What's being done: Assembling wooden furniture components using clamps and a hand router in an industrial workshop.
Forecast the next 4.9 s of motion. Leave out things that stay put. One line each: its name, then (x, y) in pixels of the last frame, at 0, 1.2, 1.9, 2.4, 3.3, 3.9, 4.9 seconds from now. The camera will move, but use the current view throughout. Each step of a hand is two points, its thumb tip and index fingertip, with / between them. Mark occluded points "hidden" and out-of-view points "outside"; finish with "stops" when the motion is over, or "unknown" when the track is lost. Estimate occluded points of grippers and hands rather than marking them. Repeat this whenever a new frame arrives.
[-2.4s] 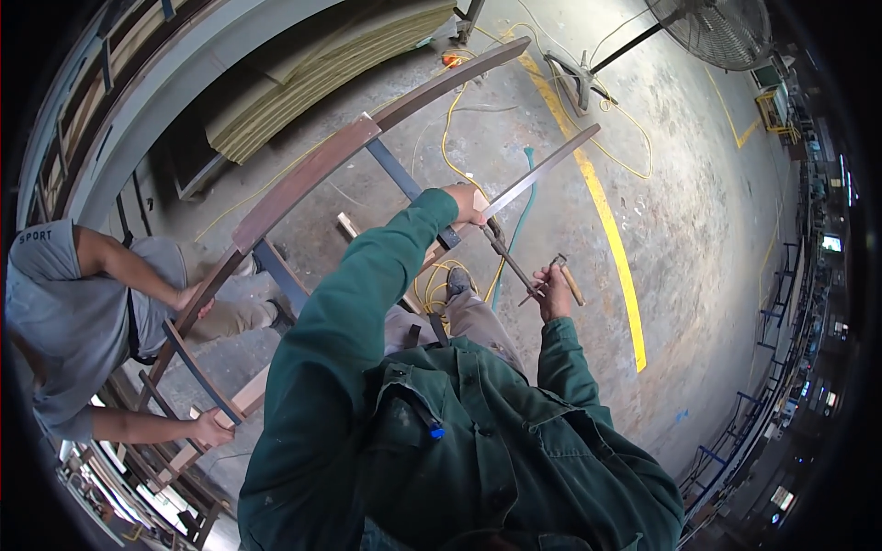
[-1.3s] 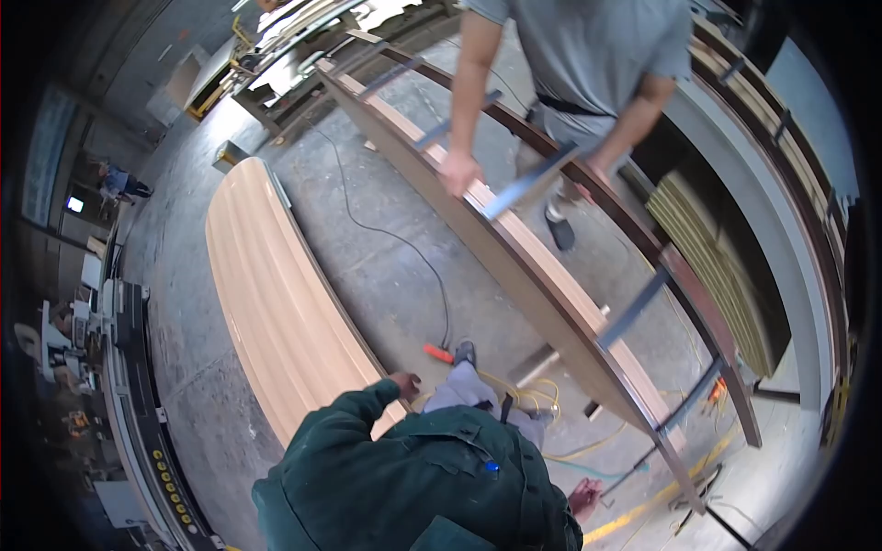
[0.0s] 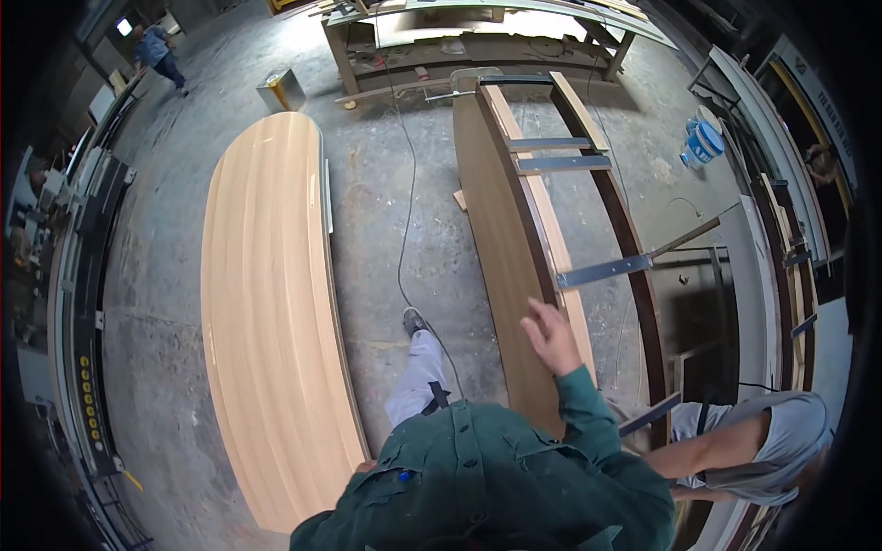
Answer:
blue plunge router: hidden outside outside (373, 3) outside (393, 24) (500, 84)
left hand: (382, 467)/(383, 468) (313, 189)/(318, 192) (333, 9)/(331, 15) (354, 19)/(355, 23) outside/(401, 1) (408, 27)/(426, 35) (441, 57)/(463, 76)
right hand: (527, 323)/(534, 303) (495, 80)/(510, 81) outside/(408, 0) outside outside (380, 36)/(397, 15) (556, 87)/(546, 96)

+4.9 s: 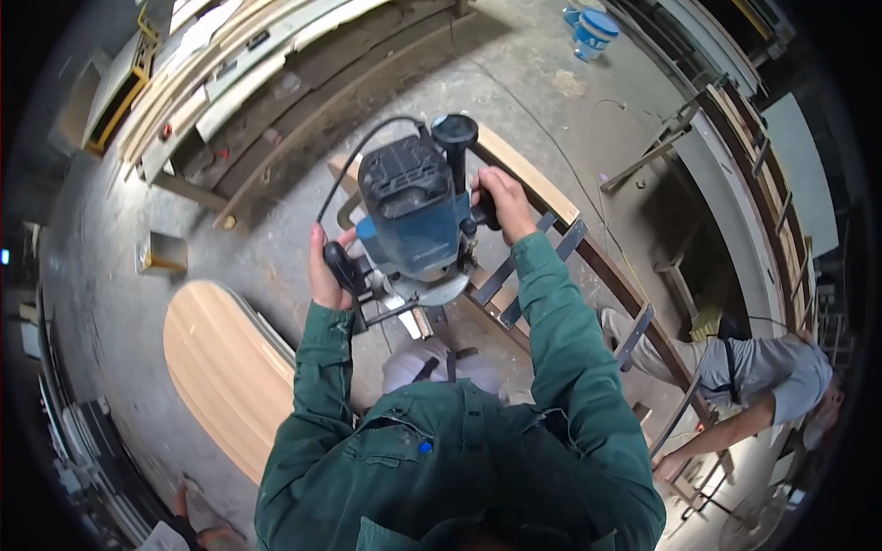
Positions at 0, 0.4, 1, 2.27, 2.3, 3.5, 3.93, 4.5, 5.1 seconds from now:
blue plunge router: (413, 220) (406, 211) (401, 204) (413, 217) (414, 217) (424, 240) stops
left hand: (309, 226)/(351, 222) (325, 242)/(317, 229) (334, 243)/(312, 238) (347, 263)/(314, 252) (348, 264)/(314, 252) (347, 265)/(346, 247) (343, 267)/(355, 256) (341, 270)/(362, 271) (338, 259)/(355, 263)
right hand: (486, 171)/(475, 187) (464, 153)/(454, 167) (448, 147)/(440, 160) (455, 145)/(447, 162) (455, 145)/(448, 163) (467, 145)/(467, 166) (469, 146)/(469, 168) (459, 142)/(460, 162) (459, 142)/(460, 164)

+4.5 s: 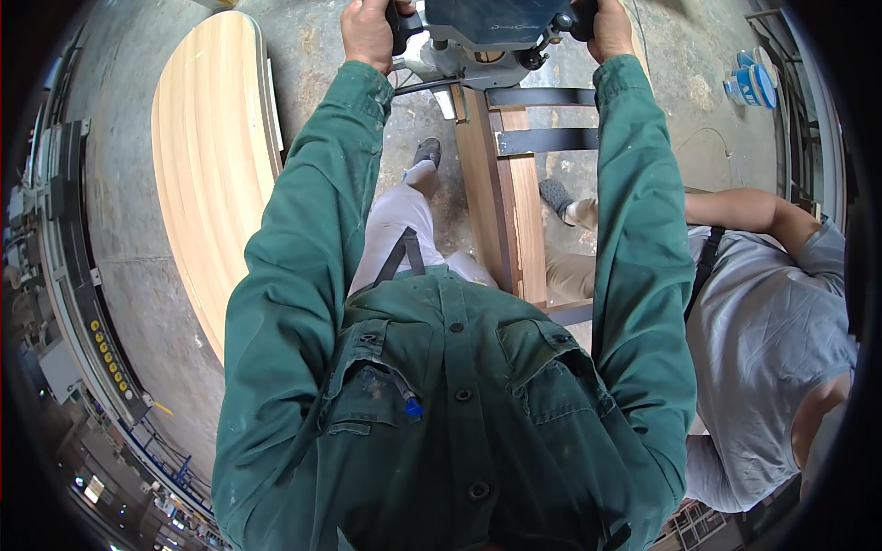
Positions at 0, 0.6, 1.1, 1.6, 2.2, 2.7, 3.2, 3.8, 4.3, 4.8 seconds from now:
blue plunge router: (488, 28) (491, 21) (488, 15) (487, 13) (485, 8) (486, 4) (484, 1) outside outside outside
left hand: outside/(401, 4) outside outside outside outside outside outside outside outside outside

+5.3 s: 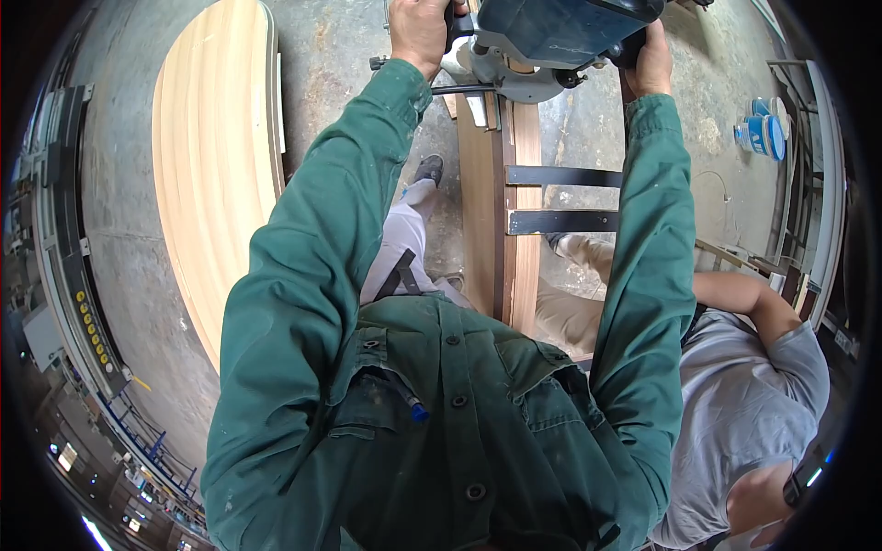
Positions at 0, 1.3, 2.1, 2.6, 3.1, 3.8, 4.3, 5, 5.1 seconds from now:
blue plunge router: (544, 33) (559, 54) (570, 80) (561, 80) (559, 79) (557, 77) (550, 80) (547, 55) (547, 53)
left hand: outside/(460, 5) outside/(471, 20) (468, 33)/(473, 55) (452, 17)/(466, 47) (454, 9)/(463, 42) (451, 4)/(458, 36) (446, 6)/(454, 39) outside/(453, 13) outside/(453, 12)
right hand: (649, 12)/(628, 5) (656, 41)/(634, 36) (663, 70)/(639, 70) (663, 76)/(636, 76) (665, 79)/(636, 79) (655, 80)/(636, 79) (657, 83)/(631, 86) unknown

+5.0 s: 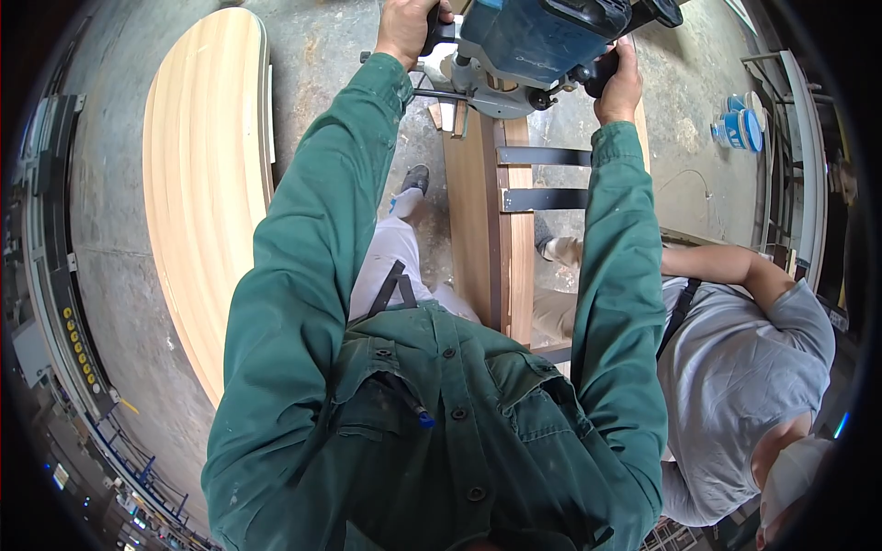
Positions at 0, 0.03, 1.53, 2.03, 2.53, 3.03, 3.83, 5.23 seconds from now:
blue plunge router: (531, 44) (531, 42) (534, 34) (541, 39) (537, 23) (538, 24) (524, 33) (544, 3)
left hand: outside/(446, 9) outside/(445, 8) outside/(451, 20) outside/(453, 23) outside/(451, 5) outside/(451, 6) (451, 1)/(448, 9) outside

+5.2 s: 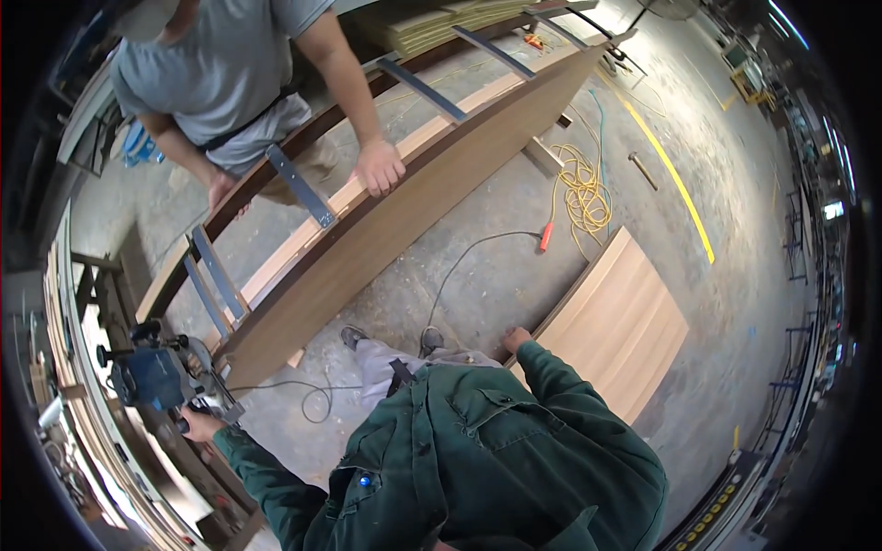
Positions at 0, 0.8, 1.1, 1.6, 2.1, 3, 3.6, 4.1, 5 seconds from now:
blue plunge router: (160, 375) (153, 369) (162, 386) (161, 371) (171, 365) (180, 364) (165, 445) (204, 538) (177, 540)
left hand: (179, 406)/(179, 412) (179, 400)/(177, 406) (183, 416)/(184, 419) (191, 403)/(190, 409) (205, 397)/(202, 407) (210, 394)/(206, 406) (205, 484)/(204, 494) outside outside
right hand: (498, 339)/(503, 333) (473, 336)/(476, 331) (472, 336)/(475, 329) (471, 330)/(471, 324) (235, 314)/(239, 314) (154, 343)/(156, 339) (132, 406)/(128, 403) (165, 511)/(164, 509) (153, 523)/(151, 518)

